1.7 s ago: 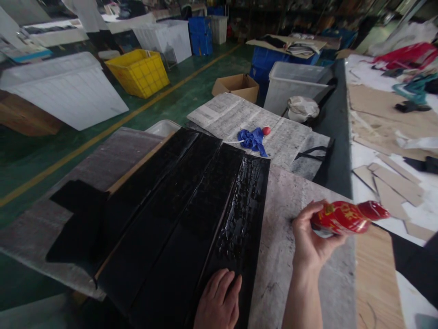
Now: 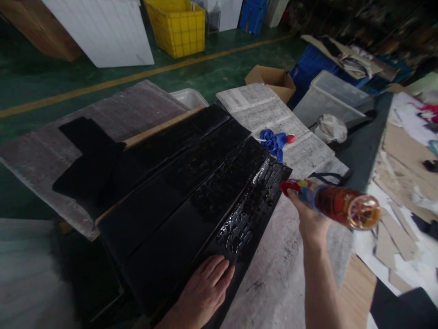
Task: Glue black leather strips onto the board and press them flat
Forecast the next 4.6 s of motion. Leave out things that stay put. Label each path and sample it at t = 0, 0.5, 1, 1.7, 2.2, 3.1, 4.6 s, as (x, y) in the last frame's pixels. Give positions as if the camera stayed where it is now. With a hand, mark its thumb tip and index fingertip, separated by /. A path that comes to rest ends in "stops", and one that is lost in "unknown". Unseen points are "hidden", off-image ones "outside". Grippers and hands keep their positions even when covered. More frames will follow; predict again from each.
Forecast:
glue bottle with red label: (328, 201) (322, 187) (329, 188) (285, 250) (283, 240) (295, 213) outside
left hand: (226, 283)/(235, 270) (226, 285)/(235, 269) (226, 287)/(235, 269) (228, 286)/(235, 270) (228, 287)/(234, 269) (228, 287)/(235, 269) (220, 276)/(231, 264)
right hand: (287, 191)/(306, 183) (286, 183)/(304, 178) (287, 182)/(305, 177) (253, 233)/(266, 217) (247, 229)/(261, 215) (263, 207)/(274, 206) outside

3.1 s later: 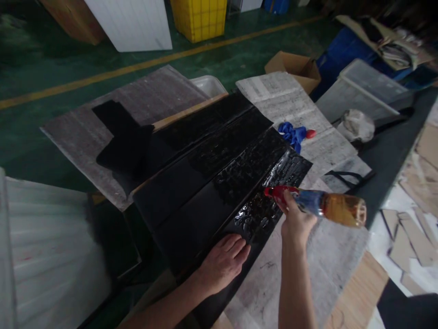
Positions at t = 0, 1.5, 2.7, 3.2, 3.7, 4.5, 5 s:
glue bottle with red label: (316, 203) outside outside stops
left hand: (243, 262)/(250, 248) (237, 251)/(246, 244) (238, 274)/(243, 256) (238, 271)/(242, 253) (235, 270)/(241, 253) (239, 275)/(242, 255) (234, 271)/(244, 253)
right hand: (285, 194)/(295, 195) outside unknown

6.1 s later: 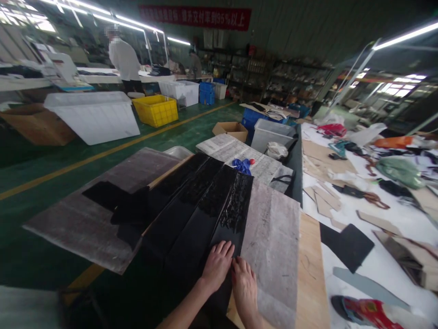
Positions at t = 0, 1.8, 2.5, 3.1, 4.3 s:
left hand: (229, 256)/(235, 246) (218, 268)/(218, 255) (222, 268)/(219, 252) (223, 269)/(221, 253) (225, 271)/(224, 256)
right hand: (238, 272)/(230, 261) outside outside outside outside

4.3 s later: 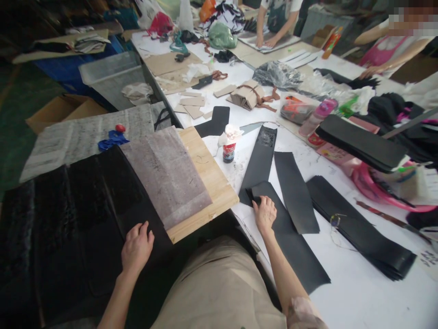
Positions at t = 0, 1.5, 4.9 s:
short black leather strip: (296, 192) (296, 192) (306, 191)
left hand: (150, 230)/(147, 222) (211, 226)/(210, 217) unknown
right hand: (257, 201)/(259, 197) (251, 219)/(245, 212) (301, 171)/(304, 174)

